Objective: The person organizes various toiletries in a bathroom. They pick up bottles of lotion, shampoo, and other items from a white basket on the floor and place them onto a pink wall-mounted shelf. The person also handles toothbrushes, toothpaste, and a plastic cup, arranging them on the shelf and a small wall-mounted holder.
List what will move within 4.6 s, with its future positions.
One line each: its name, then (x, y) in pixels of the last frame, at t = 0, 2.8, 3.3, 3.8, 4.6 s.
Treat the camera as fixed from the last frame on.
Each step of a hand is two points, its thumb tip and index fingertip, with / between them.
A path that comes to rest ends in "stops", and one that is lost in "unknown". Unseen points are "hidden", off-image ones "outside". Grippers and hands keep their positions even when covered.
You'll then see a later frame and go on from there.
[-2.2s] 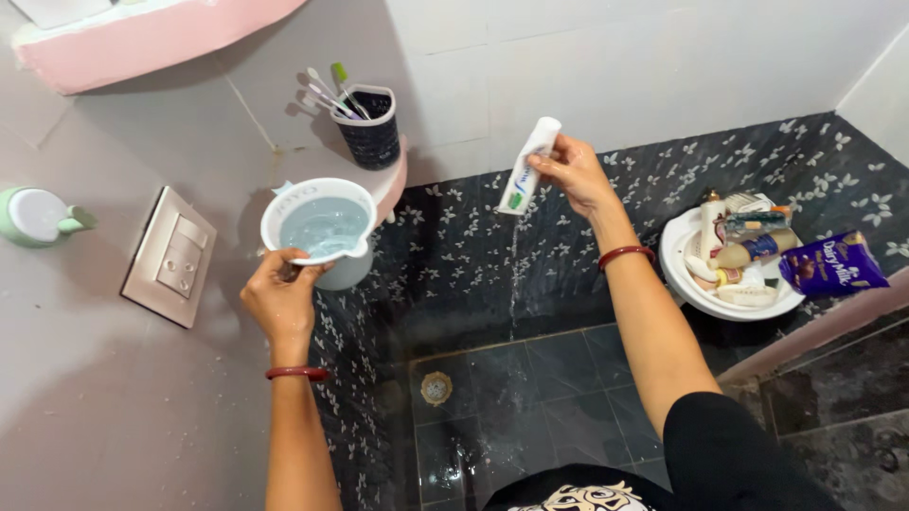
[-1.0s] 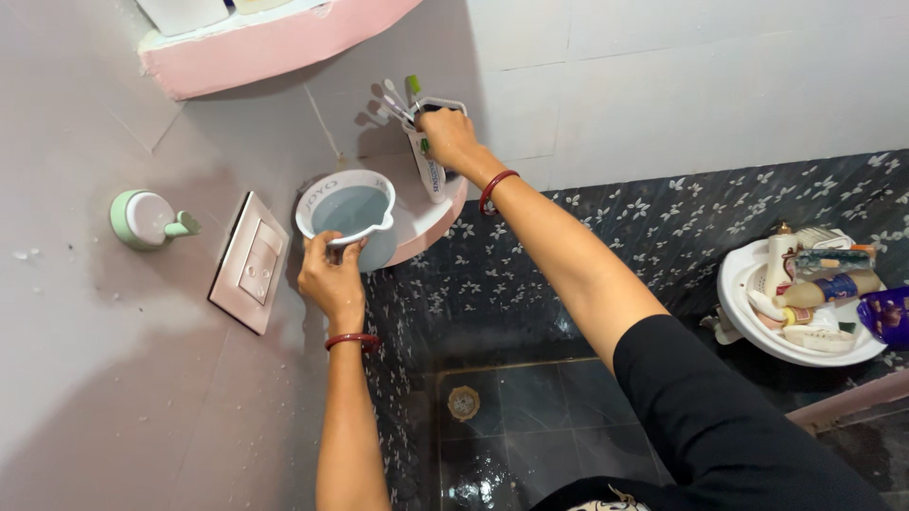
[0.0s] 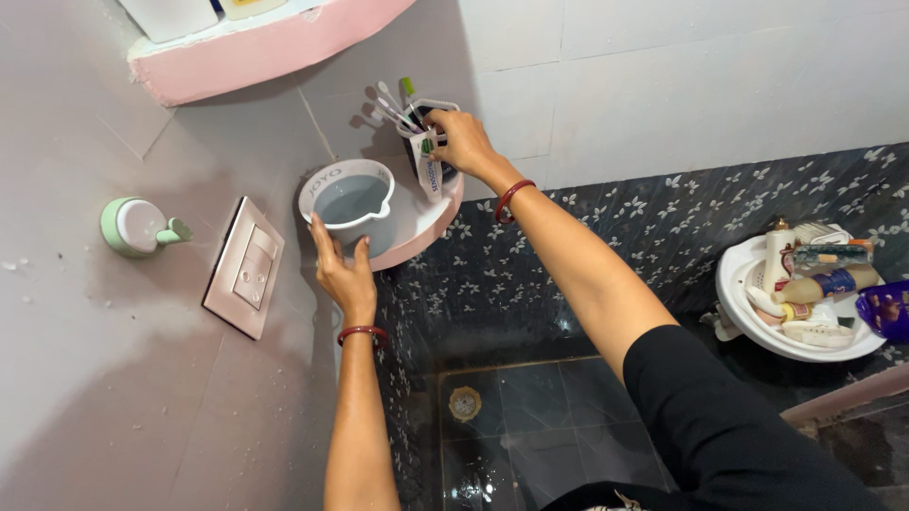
pale blue plastic mug: (348, 202) hidden hidden hidden (358, 175)
white toothpaste tube: (428, 166) hidden hidden hidden (435, 135)
beige bottle with blue label: (828, 282) (865, 294) (884, 292) outside (527, 319)
right hand: (431, 158)/(426, 123) (773, 313)/(792, 305) (802, 308)/(813, 311) outside (537, 250)/(520, 208)

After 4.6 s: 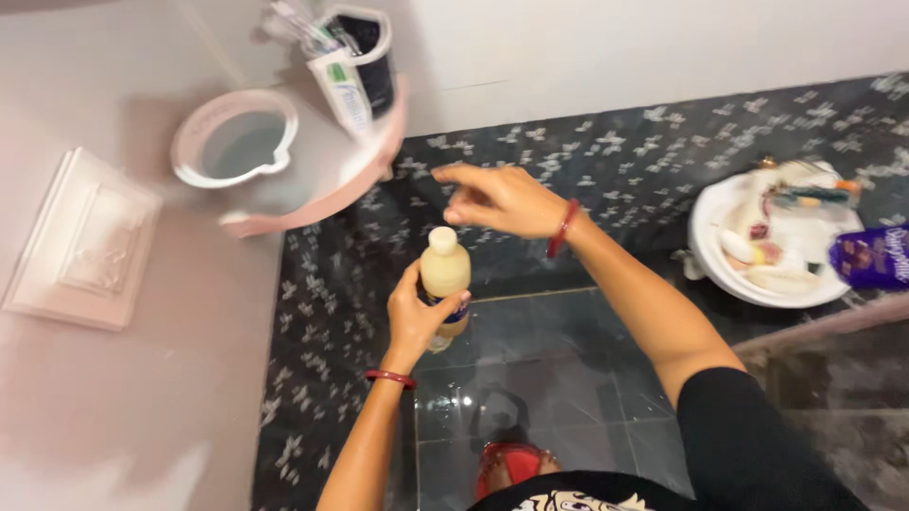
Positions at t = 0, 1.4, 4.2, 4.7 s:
pale blue plastic mug: (237, 142) (330, 189) (601, 214) (645, 252)
beige bottle with blue label: (445, 287) (376, 292) hidden hidden
left hand: (467, 294)/(434, 258) (379, 291)/(367, 266) outside (545, 290)/(585, 214)
right hand: (449, 219)/(434, 172) (392, 213)/(399, 187) (610, 259)/(631, 232) (631, 298)/(659, 275)

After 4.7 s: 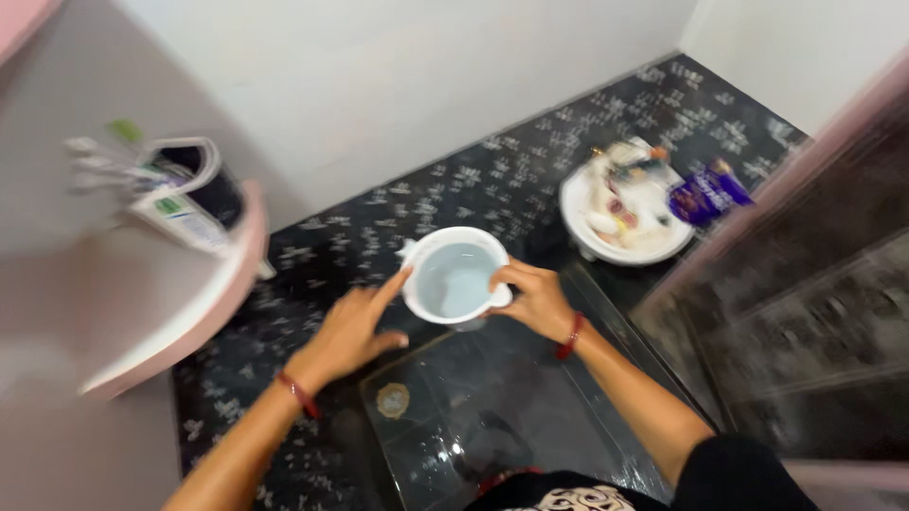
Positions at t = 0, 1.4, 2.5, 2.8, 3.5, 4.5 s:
pale blue plastic mug: (456, 277) (512, 383) (468, 440) (470, 415) (469, 285) (409, 272)
cream lotion bottle with gold pump: (602, 185) (602, 185) (594, 185) (600, 177) (546, 259) (472, 304)
left hand: (404, 340)/(408, 262) (504, 415)/(498, 403) (473, 467)/(467, 462) (471, 451)/(464, 440) (461, 321)/(459, 309) (408, 305)/(404, 293)
right hand: (483, 314)/(494, 285) (636, 261)/(644, 249) (589, 192)/(608, 177) (587, 188)/(609, 171) (531, 271)/(544, 245) (460, 302)/(463, 271)

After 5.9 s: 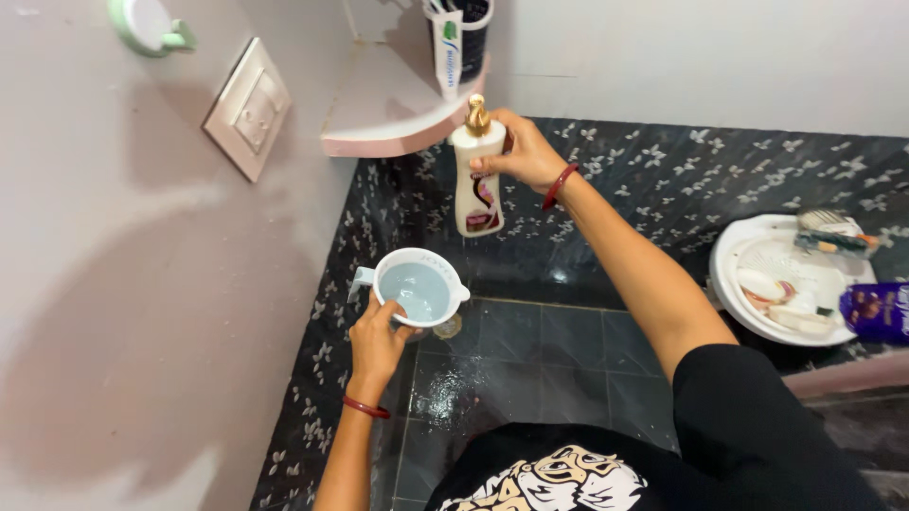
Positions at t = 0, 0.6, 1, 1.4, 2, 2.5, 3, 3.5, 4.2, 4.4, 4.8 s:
pale blue plastic mug: (416, 288) (378, 308) (379, 305) (373, 307) (383, 303) (459, 299) (567, 322) (612, 336) (624, 341) (613, 338) (565, 305)
cream lotion bottle with gold pump: (479, 176) (344, 66) (339, 60) (327, 36) (332, 19) (366, 14) hidden hidden hidden hidden hidden
left hand: (416, 326)/(399, 317) (382, 344)/(363, 340) (382, 343)/(364, 339) (373, 346)/(358, 342) (384, 339)/(369, 335) (445, 332)/(438, 322) (542, 349)/(539, 333) (584, 358)/(588, 341) (600, 365)/(602, 347) (590, 364)/(590, 346) (547, 336)/(541, 318)
right hand: (473, 164)/(474, 129) (332, 47)/(341, 4) (358, 121)/(369, 83) (330, 105)/(356, 48) (336, 93)/(374, 46) (492, 197)/(492, 195) (681, 313)/(669, 334) (743, 393)/(755, 396) (712, 409)/(696, 422) (729, 450)/(707, 464) outside

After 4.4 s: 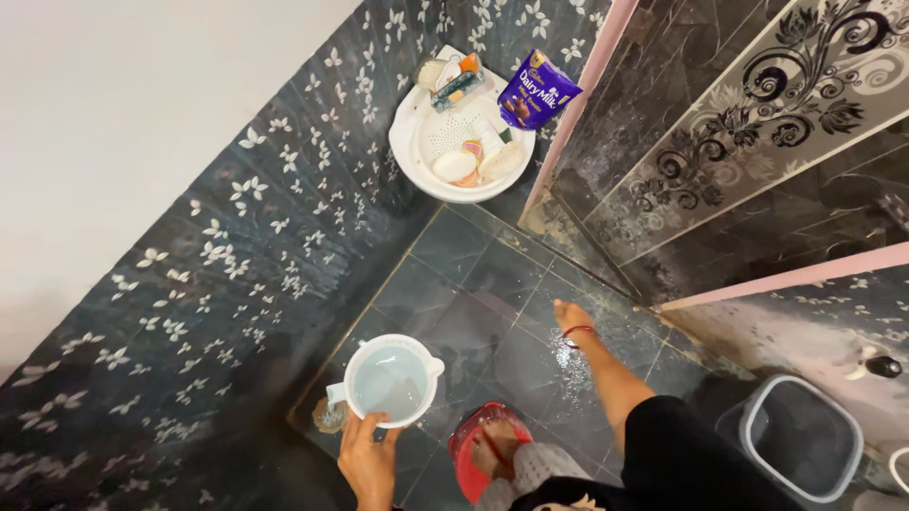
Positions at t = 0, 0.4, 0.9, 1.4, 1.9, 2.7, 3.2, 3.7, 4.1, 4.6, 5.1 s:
pale blue plastic mug: (391, 380) (328, 418) (300, 410) (344, 342) (386, 291) (411, 283) (438, 272) (425, 304) (378, 332) (342, 474) outside
cream slotted soap dish: (501, 162) (501, 162) (501, 162) (501, 162) (501, 162) (484, 151) (434, 237) (423, 272) (391, 273) (156, 343) outside
left hand: (401, 423)/(382, 418) (349, 457)/(325, 459) (325, 443)/(307, 447) (373, 366)/(359, 373) (412, 323)/(397, 319) (428, 314)/(408, 311) (452, 289)/(431, 284) (444, 318)/(424, 313) (403, 351)/(385, 356) (378, 481)/(367, 496) outside
right hand: (551, 292)/(554, 307) (599, 314)/(605, 318) (626, 216)/(626, 217) (570, 131)/(572, 123) (536, 141)/(533, 125) (513, 144)/(507, 149) (442, 233)/(439, 238) (432, 269)/(430, 271) (396, 274)/(393, 261) (196, 322)/(156, 323) outside

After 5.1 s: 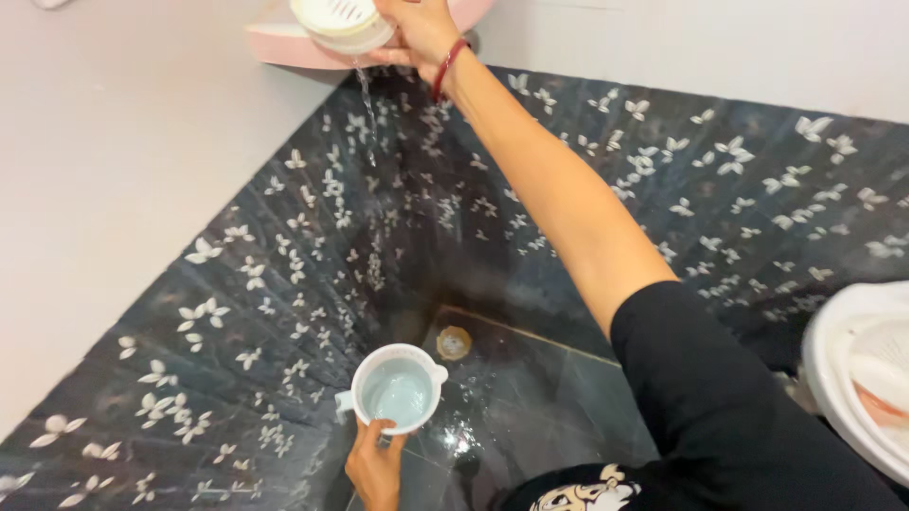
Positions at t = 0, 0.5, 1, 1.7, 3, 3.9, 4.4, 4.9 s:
pale blue plastic mug: (396, 389) (370, 417) (448, 370) (637, 364) (844, 335) (606, 319) (453, 336) (391, 357)
cream slotted soap dish: (342, 20) (296, 13) hidden hidden hidden hidden (288, 4) (288, 4)
white oval soap dish lid: (883, 380) (883, 380) (883, 380) (883, 380) hidden (818, 259) (472, 47) hidden
left hand: (406, 431)/(389, 427) (389, 455)/(370, 454) (449, 412)/(433, 402) (614, 397)/(608, 379) (838, 357)/(849, 351) (595, 351)/(581, 330) (455, 373)/(436, 363) (399, 394)/(381, 392)
right hand: outside/(372, 4) (333, 19)/(341, 2) (573, 319)/(574, 317) (871, 421)/(902, 442) (859, 393)/(853, 377) (847, 262)/(845, 240) (515, 52)/(520, 37) outside

